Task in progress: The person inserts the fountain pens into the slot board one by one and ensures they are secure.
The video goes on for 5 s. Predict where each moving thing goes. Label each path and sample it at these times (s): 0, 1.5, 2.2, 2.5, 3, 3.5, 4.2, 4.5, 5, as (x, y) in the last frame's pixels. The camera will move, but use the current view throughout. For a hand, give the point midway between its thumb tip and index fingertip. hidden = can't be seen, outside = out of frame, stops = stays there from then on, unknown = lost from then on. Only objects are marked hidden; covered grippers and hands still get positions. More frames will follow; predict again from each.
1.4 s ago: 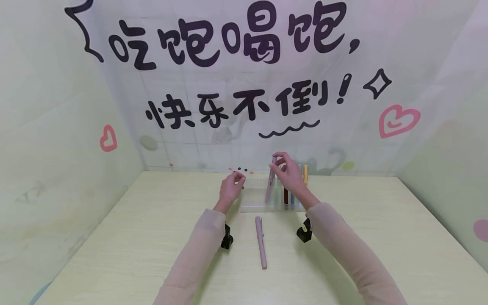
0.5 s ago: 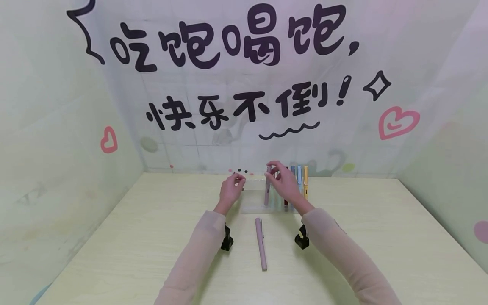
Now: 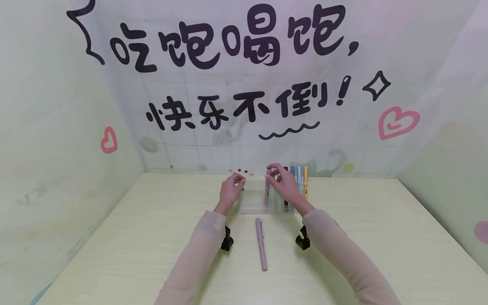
right hand: (259, 171) (259, 168) (259, 166) (259, 169) (258, 190) (254, 210) (249, 224) stops

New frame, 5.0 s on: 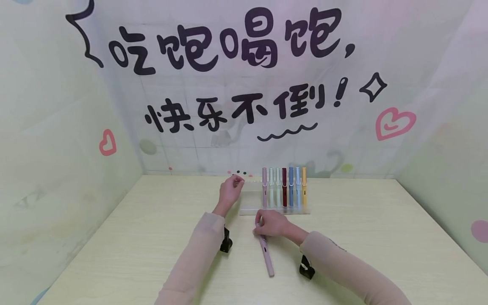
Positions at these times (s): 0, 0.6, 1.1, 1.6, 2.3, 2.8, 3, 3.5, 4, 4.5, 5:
lilac fountain pen: (265, 249) (271, 241) (274, 242) (275, 241) (273, 224) (269, 207) (269, 200) (264, 191) (263, 186) (262, 187) (259, 188)
right hand: (248, 228) (250, 219) (251, 220) (253, 217) (255, 199) (257, 180) (258, 175) (257, 166) (257, 163) (254, 167) (251, 171)

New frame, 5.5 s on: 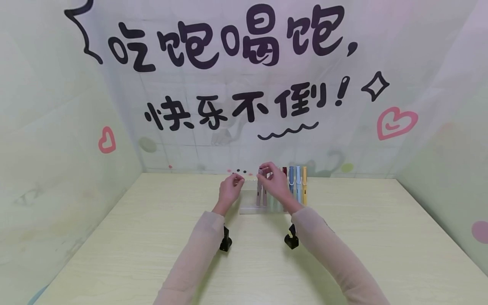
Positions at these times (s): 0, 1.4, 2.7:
right hand: (252, 172) (252, 169) (270, 173)

